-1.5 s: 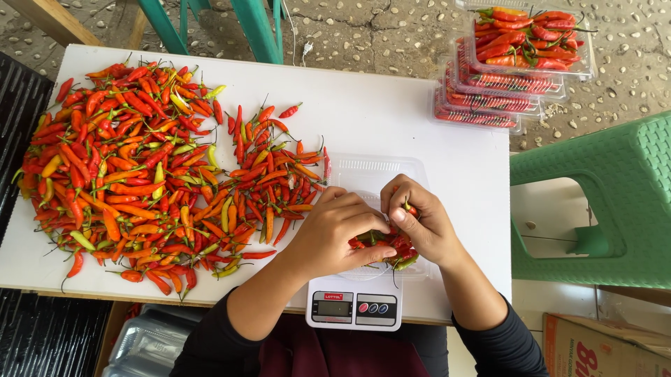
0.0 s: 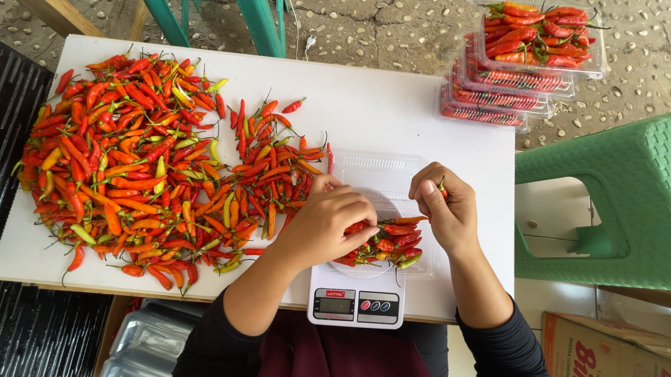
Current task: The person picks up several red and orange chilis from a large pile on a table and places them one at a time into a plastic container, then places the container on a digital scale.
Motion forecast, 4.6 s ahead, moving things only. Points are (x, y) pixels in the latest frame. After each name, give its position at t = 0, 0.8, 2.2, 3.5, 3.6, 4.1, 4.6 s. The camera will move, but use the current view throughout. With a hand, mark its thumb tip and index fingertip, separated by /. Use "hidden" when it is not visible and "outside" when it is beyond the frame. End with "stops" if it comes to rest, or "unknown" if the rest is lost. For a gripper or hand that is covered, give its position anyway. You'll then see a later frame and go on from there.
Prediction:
small orange-red chili: (442, 192) (445, 193) (413, 213) (418, 209) (420, 208) (420, 198) (405, 169)
left hand: (374, 228)/(370, 226) (384, 225)/(381, 229) (391, 232)/(388, 221) (369, 207)/(371, 206) stops
right hand: (426, 179)/(417, 199) (427, 178)/(420, 200) (390, 211)/(392, 212) (408, 177)/(406, 192) (416, 171)/(408, 188) (424, 165)/(407, 176) (437, 163)/(428, 167)

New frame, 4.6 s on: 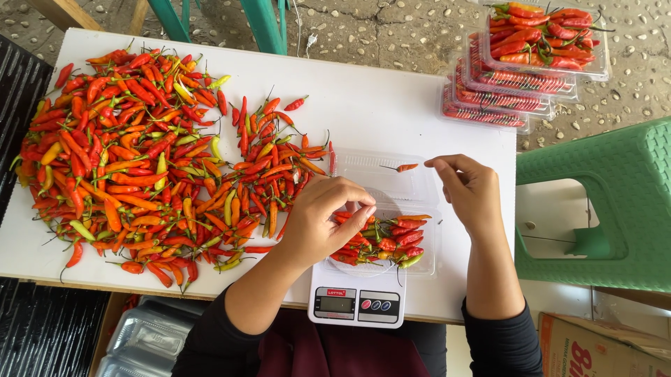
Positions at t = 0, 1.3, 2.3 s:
slender orange chili: (414, 217) (393, 213) (401, 224)
left hand: (370, 208)/(372, 205) (367, 227)/(366, 217) (378, 226)/(375, 226)
right hand: (439, 162)/(430, 166) (396, 212)/(403, 210) (396, 231)/(390, 224)

